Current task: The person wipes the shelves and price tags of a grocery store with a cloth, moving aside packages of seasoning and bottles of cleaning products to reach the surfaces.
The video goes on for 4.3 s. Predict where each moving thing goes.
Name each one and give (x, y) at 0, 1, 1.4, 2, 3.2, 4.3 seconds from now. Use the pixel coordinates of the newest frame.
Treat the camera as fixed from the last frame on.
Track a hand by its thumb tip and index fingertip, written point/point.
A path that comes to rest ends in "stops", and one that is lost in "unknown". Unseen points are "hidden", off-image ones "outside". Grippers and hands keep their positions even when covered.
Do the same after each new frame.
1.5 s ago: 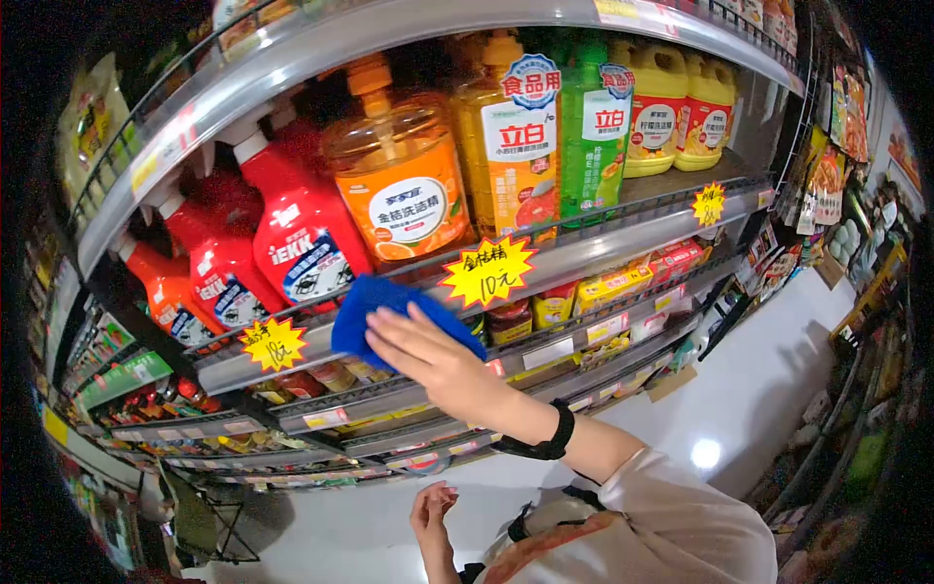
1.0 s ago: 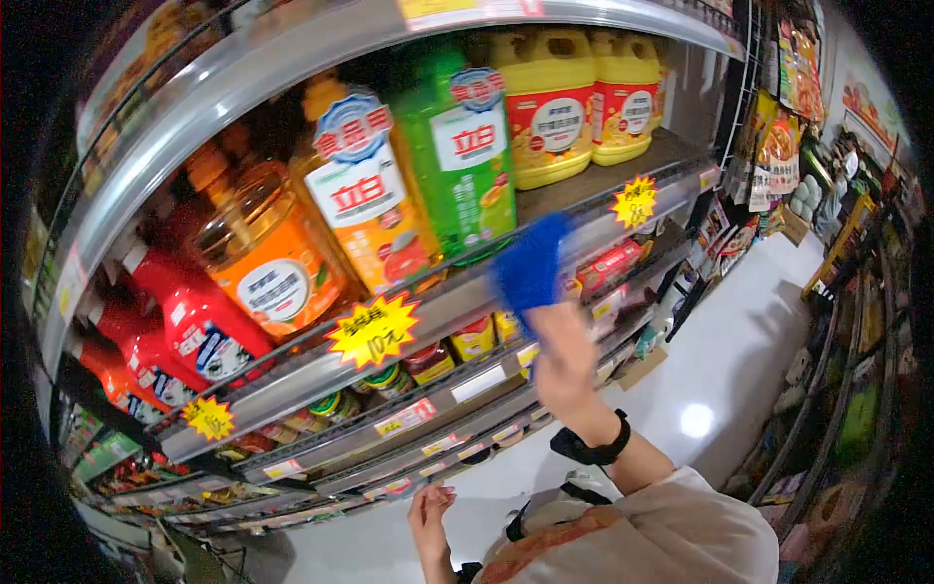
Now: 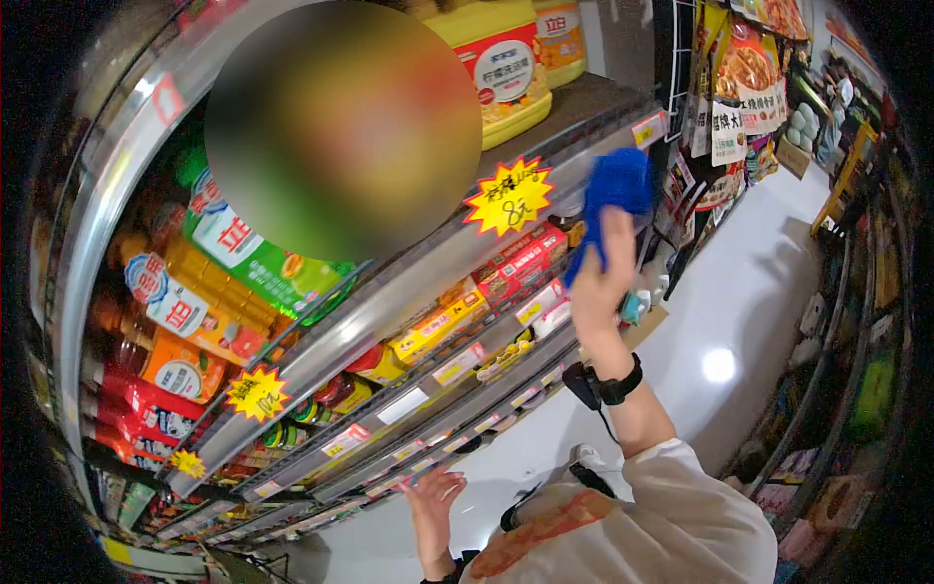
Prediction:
blue cleaning cloth: (613, 197) (631, 125) (656, 108) (628, 194) (212, 460) (180, 496)
left hand: (400, 485)/(444, 472) (456, 436)/(506, 418) (463, 430)/(511, 415) (500, 413)/(506, 400) (235, 464)/(209, 445) (202, 507)/(169, 493)
right hand: (583, 255)/(586, 217) (642, 170)/(632, 139) (647, 149)/(650, 114) (621, 251)/(626, 218) (418, 479)/(406, 474) (369, 499)/(360, 484)

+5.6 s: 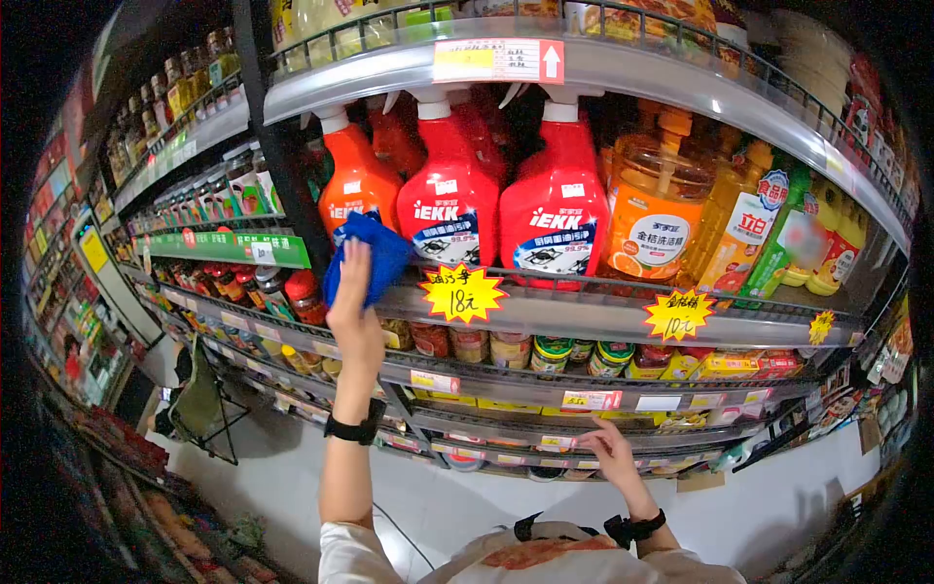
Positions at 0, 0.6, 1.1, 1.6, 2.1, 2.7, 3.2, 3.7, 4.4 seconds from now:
blue cleaning cloth: (368, 258) (347, 161) (428, 153) (449, 181) (421, 288) (424, 258) (564, 341) (455, 340) (500, 343)
left hand: (361, 301)/(360, 244) (354, 192)/(354, 125) (419, 201)/(418, 129) (445, 231)/(480, 162) (419, 323)/(404, 256) (439, 278)/(408, 240) (526, 367)/(544, 299) (420, 336)/(414, 263) (456, 341)/(481, 265)
right hand: (588, 443)/(592, 421) (613, 447)/(609, 430) (628, 443)/(621, 427) (639, 444)/(632, 427) (718, 389)/(748, 360) (713, 369)/(750, 339) stops

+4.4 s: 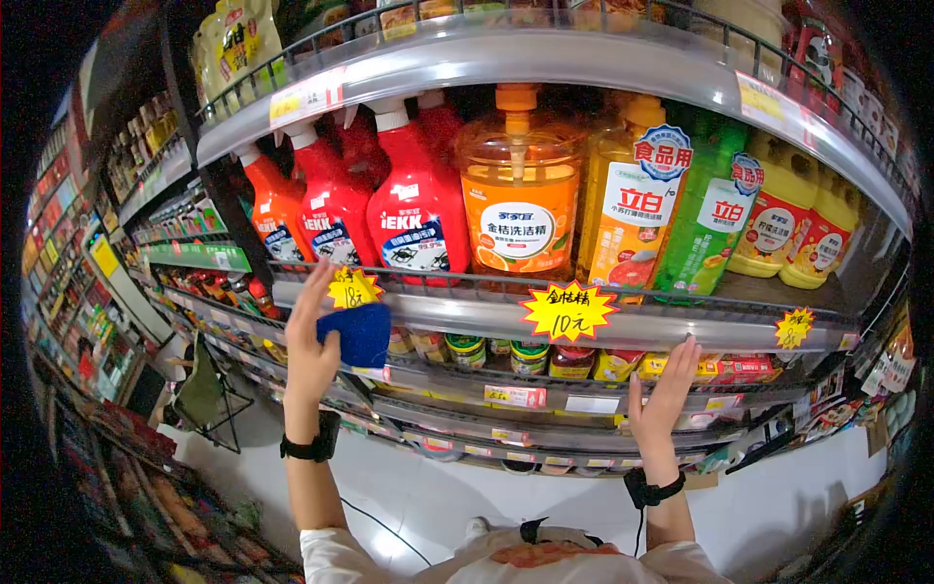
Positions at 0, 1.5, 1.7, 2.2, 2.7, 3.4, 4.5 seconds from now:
blue cleaning cloth: (356, 334) (414, 152) (412, 154) (470, 278) (440, 272) (492, 149) (531, 161)
left hand: (322, 331)/(331, 267) (407, 200)/(432, 138) (404, 203)/(420, 144) (459, 318)/(480, 265) (426, 300)/(414, 232) (484, 196)/(528, 135) (505, 217)/(559, 161)

